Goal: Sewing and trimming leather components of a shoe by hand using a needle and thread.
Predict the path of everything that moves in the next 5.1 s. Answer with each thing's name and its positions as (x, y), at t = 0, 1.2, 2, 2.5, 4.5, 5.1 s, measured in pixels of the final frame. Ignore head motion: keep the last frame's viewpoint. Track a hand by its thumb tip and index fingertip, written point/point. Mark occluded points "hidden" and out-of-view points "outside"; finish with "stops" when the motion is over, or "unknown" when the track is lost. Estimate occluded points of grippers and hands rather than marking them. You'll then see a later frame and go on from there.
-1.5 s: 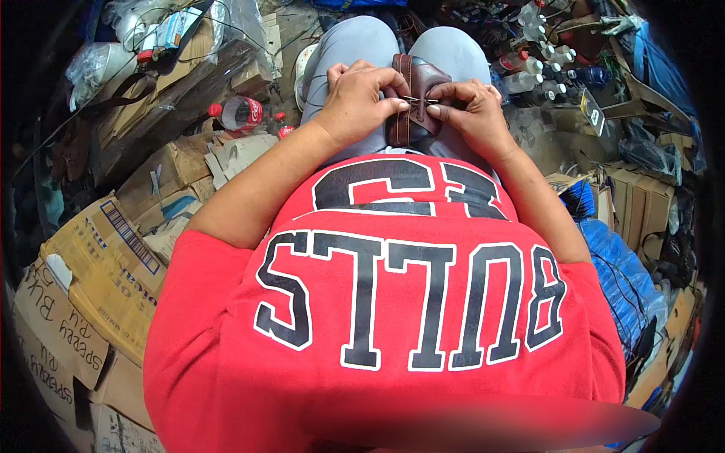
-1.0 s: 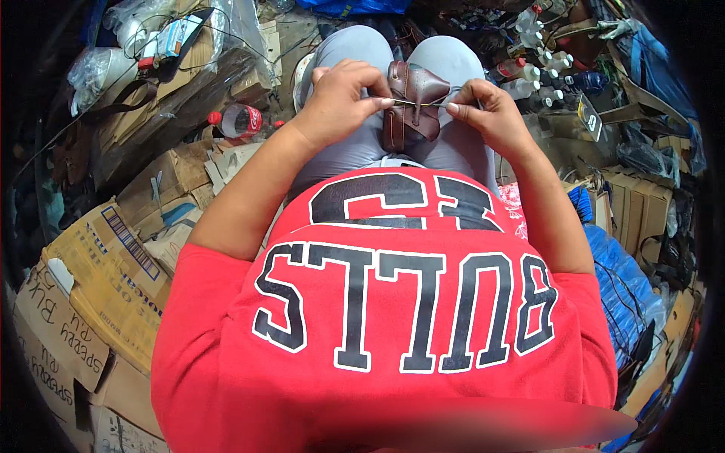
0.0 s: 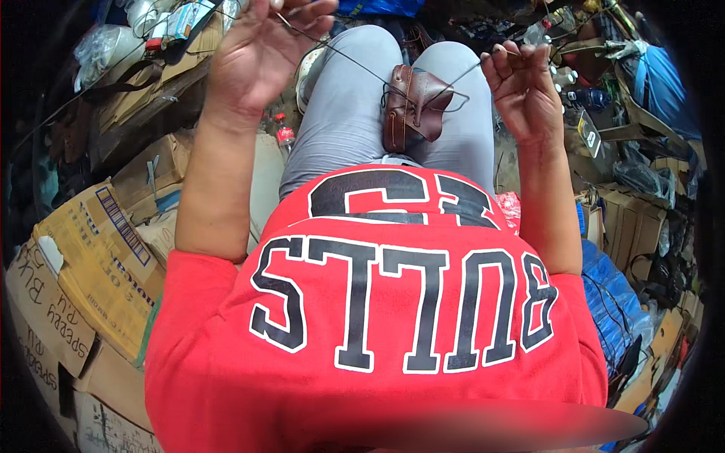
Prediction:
brown leather shoe: (413, 108) (413, 108) (431, 113) (427, 115) (420, 112) (420, 111)
metal sewing needle: (282, 18) hidden hidden hidden (415, 111) (415, 112)
metal sewing needle: (510, 52) hidden hidden (452, 113) (432, 114) (432, 113)
dark sewing thread: (375, 76) (378, 91) (472, 122) (456, 126) (404, 122) (407, 119)
left hand: outside/(273, 3) (324, 54)/(329, 29) (422, 96)/(428, 68) (422, 101)/(430, 73) (390, 106)/(403, 103) (387, 114)/(404, 109)
right hand: (548, 55)/(526, 50) (494, 105)/(490, 83) (491, 106)/(479, 87) (465, 123)/(465, 118) (471, 123)/(442, 112) (462, 126)/(436, 112)

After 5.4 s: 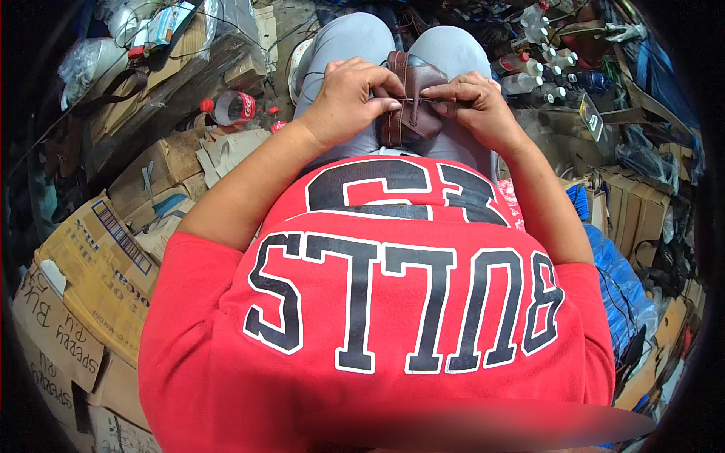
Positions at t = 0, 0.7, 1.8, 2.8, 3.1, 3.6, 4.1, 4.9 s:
metal sewing needle: (426, 100) (424, 99) (523, 59) (435, 99) (434, 98) (433, 96) stops
metal sewing needle: (408, 100) (402, 100) (271, 30) hidden hidden hidden hidden hidden
dark sewing thread: (406, 106) (416, 99) (369, 72) hidden hidden hidden hidden hidden
left hand: (393, 103)/(399, 97) (390, 98)/(386, 92) (251, 19)/(260, 20) (403, 83)/(418, 52) (404, 84)/(416, 54) (402, 86)/(414, 56) (404, 85)/(416, 55) (411, 90)/(418, 55)
right hand: (444, 110)/(425, 96) (436, 97)/(442, 101) (551, 56)/(536, 53) (451, 106)/(448, 99) (450, 104)/(447, 97) (453, 104)/(449, 95) (452, 103)/(446, 94) (449, 103)/(436, 95)

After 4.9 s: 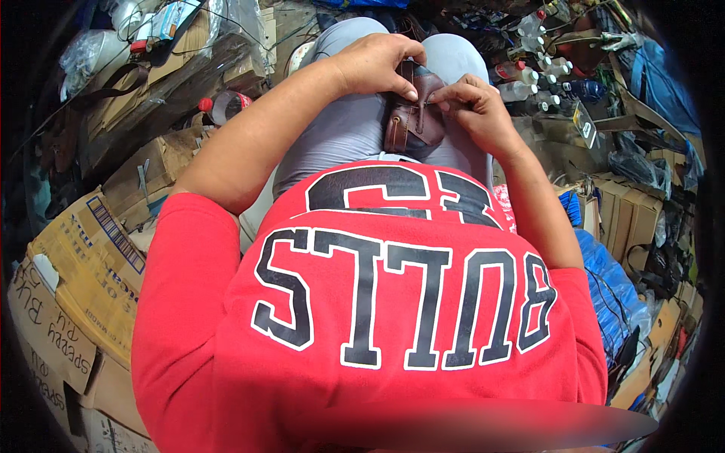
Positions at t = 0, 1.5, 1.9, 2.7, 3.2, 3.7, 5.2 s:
metal sewing needle: (427, 103) (424, 107) (425, 105) (425, 102) (405, 102) (409, 99) hidden
metal sewing needle: hidden (408, 104) (413, 105) (409, 100) (425, 103) (419, 100) hidden
dark sewing thread: hidden (403, 108) (406, 116) hidden hidden hidden (373, 87)
left hand: (411, 95)/(419, 61) (387, 102)/(398, 97) (392, 109)/(402, 105) (376, 100)/(399, 97) (392, 106)/(394, 95) (399, 93)/(400, 84) (162, 49)/(163, 60)
right hand: (448, 110)/(435, 101) (463, 115)/(435, 105) (456, 118)/(434, 106) (449, 115)/(431, 99) (431, 114)/(425, 96) (426, 103)/(431, 101) (589, 111)/(583, 112)

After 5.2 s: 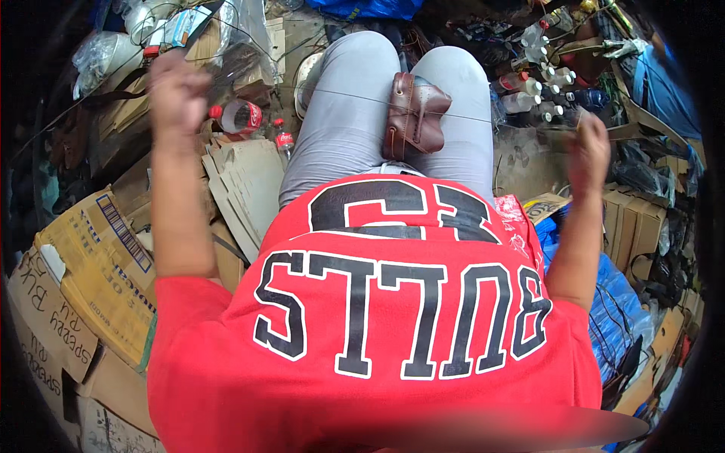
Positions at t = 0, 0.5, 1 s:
dark sewing thread: (374, 99) (440, 132) (443, 125)
left hand: (173, 58)/(175, 68) (398, 87)/(412, 62) (408, 100)/(415, 72)
right hand: (588, 118)/(582, 120) (459, 128)/(453, 118) (452, 117)/(447, 109)

